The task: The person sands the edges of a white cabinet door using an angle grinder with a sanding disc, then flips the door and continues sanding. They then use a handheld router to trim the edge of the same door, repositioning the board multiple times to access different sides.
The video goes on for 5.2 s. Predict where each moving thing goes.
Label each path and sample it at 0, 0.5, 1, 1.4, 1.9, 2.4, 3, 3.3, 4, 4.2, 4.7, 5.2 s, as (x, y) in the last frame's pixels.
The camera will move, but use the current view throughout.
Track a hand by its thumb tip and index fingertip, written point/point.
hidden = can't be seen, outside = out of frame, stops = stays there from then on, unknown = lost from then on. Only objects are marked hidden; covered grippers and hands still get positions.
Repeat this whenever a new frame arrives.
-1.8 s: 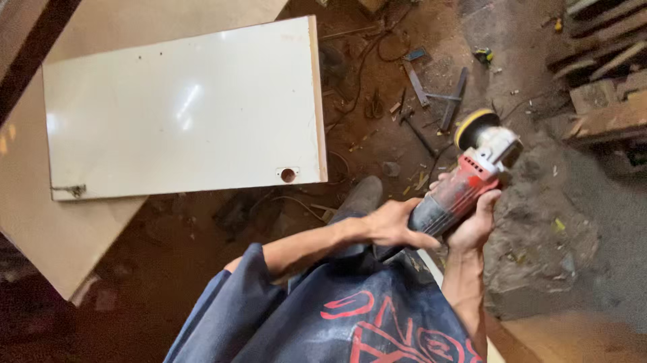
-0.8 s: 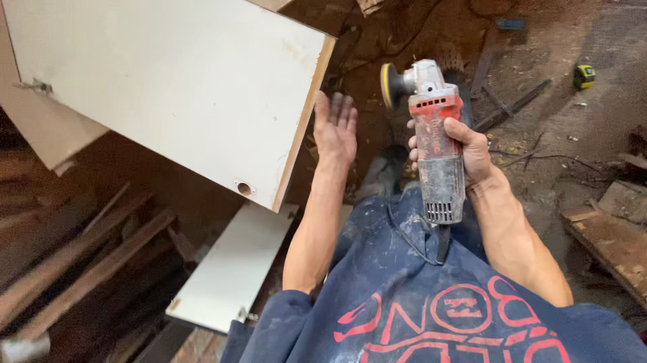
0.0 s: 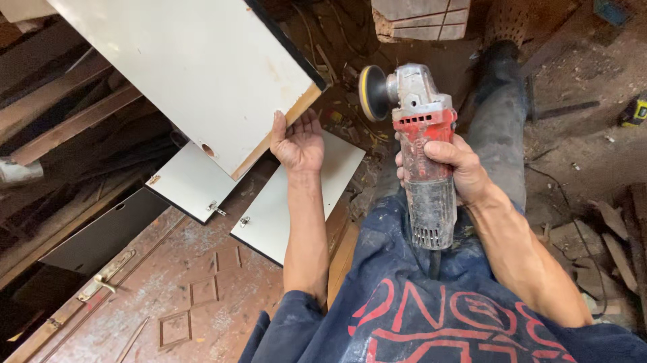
white cabinet door with wood-coloured back: (187, 55) (201, 66) (204, 68) (200, 61) (192, 50) (174, 53) (152, 45) (183, 69) (145, 4) stops
red and grey angle grinder: (423, 153) (407, 147) (404, 146) (403, 147) (418, 144) (416, 147) (446, 164) (477, 179) (536, 113) (594, 62) outside outside
left hand: (277, 113)/(285, 106) (287, 111)/(297, 102) (298, 107)/(307, 97) (298, 106)/(311, 97) (319, 112)/(325, 126) (330, 82)/(324, 81) (334, 82)/(327, 84) (322, 120)/(305, 100) (425, 139)/(420, 142) (488, 100)/(481, 103) (611, 35)/(592, 39) (617, 6)/(601, 4)
right hand: (431, 147)/(405, 134) (411, 140)/(385, 130) (407, 139)/(384, 129) (406, 144)/(383, 131) (454, 101)/(398, 119) (445, 109)/(402, 121) (485, 156)/(425, 151) (517, 200)/(457, 167) (564, 99)/(523, 90) (610, 62)/(591, 40) outside outside

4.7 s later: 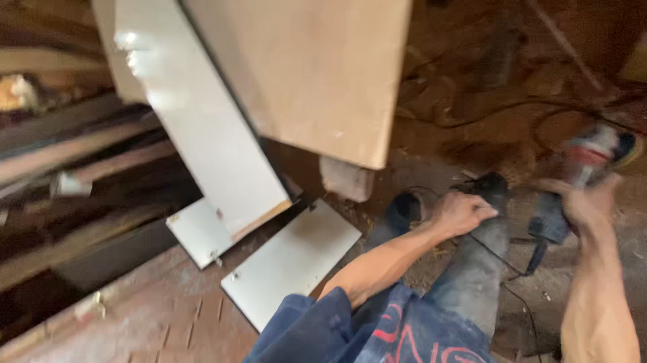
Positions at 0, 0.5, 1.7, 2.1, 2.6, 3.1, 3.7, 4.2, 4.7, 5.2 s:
white cabinet door with wood-coloured back: (197, 116) (197, 116) (197, 116) (197, 116) (189, 115) (175, 123) (91, 65) (64, 128) (91, 118) (139, 20)
red and grey angle grinder: (576, 182) (589, 174) (577, 172) stops
left hand: (496, 209)/(490, 206) (518, 185)/(511, 180) (489, 187)/(480, 195) (317, 227)/(328, 227) (228, 206)/(240, 201) (195, 221)/(212, 215) outside/(23, 224) outside/(7, 195) (187, 178)/(201, 157) (284, 137)/(306, 131)
right hand: (543, 178)/(598, 167) (548, 158)/(581, 130) (530, 194)/(562, 177) (369, 210)/(381, 195) (276, 172)/(298, 159) (287, 156)/(310, 156) (293, 156)/(292, 159) (235, 145)/(254, 131) (40, 229)/(32, 179) (53, 194)/(39, 140)

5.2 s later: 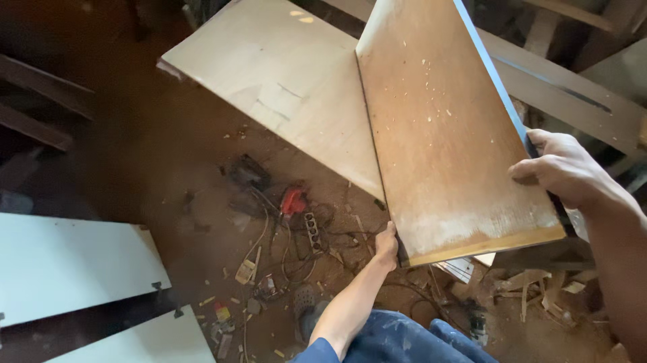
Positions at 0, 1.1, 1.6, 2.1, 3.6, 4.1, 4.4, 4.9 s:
white cabinet door with wood-coloured back: (450, 126) (443, 175) (445, 147) (440, 131) (245, 259) (252, 304) (315, 292) (352, 274)
left hand: (391, 219)/(403, 225) (389, 230)/(397, 241) (391, 216)/(408, 219) (380, 217)/(389, 233) outside outside (200, 321)/(177, 343) (298, 229)/(289, 228)

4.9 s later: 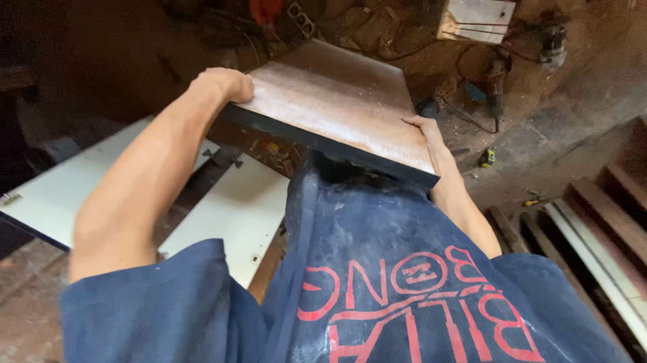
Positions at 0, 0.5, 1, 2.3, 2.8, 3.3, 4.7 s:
white cabinet door with wood-coloured back: (334, 106) (378, 86) (395, 77) (440, 71) (432, 71) (425, 71) (339, 99)
silver handheld router with edge guide: (552, 45) (552, 45) (552, 45) (552, 45) (551, 52) (550, 49) (503, 134)
left hand: (243, 86)/(237, 85) (292, 62)/(277, 55) (310, 57)/(299, 59) (408, 87)/(399, 93) unknown
right hand: (406, 116)/(396, 123) (440, 106)/(433, 107) (453, 92)/(444, 93) (553, 45)/(530, 50) (584, 26)/(558, 29) (581, 37)/(557, 37) (516, 107)/(504, 117)

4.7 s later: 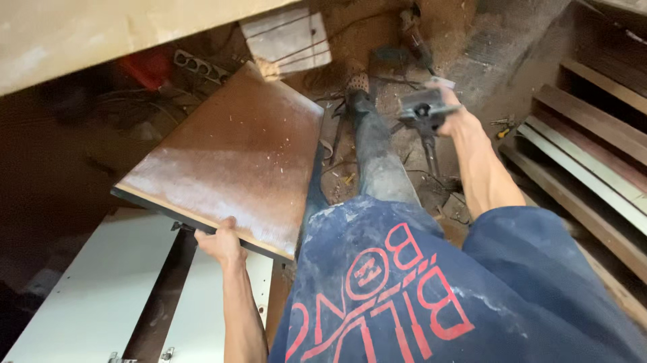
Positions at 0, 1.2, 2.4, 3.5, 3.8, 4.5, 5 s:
white cabinet door with wood-coloured back: (238, 161) (224, 190) (232, 335) stops
silver handheld router with edge guide: (427, 109) (235, 197) outside outside outside outside hidden
left hand: (232, 219)/(213, 218) (253, 196)/(242, 187) outside outside outside outside unknown
right hand: (424, 81)/(417, 94) (217, 189)/(248, 162) (273, 349)/(182, 304) outside outside outside unknown

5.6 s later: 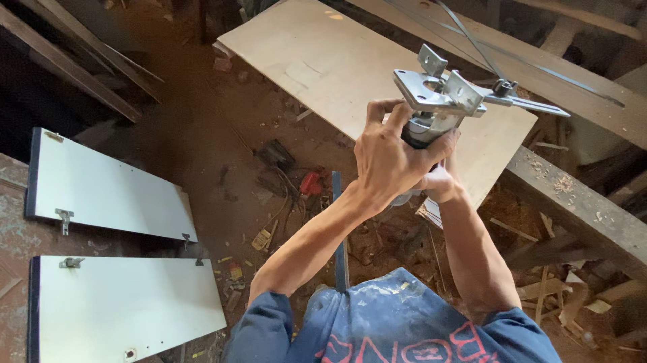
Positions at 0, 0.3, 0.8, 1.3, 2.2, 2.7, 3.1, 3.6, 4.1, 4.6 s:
white cabinet door with wood-coloured back: (341, 237) (341, 237) (341, 237) (341, 237) (341, 237) (341, 237) (345, 218) stops
silver handheld router with edge guide: (429, 123) (428, 123) (423, 126) (400, 162) (404, 208) (398, 206) (389, 225) (360, 246) (363, 243) (365, 231)
left hand: (450, 138)/(417, 107) (449, 135)/(418, 110) (446, 135)/(416, 106) (412, 180)/(383, 142) (415, 185)/(410, 183) (419, 194)/(412, 188) (355, 268)/(339, 245) (368, 280)/(355, 254) (376, 279)/(367, 262) (378, 276)/(371, 265)
right hand: (408, 146)/(415, 90) (400, 166)/(412, 97) (404, 172)/(403, 122) (388, 210)/(387, 181) (393, 232)/(387, 215) (377, 228)/(382, 213) (361, 238)/(374, 218) (358, 242)/(365, 228) (360, 239)/(369, 225) (348, 231)/(369, 209)

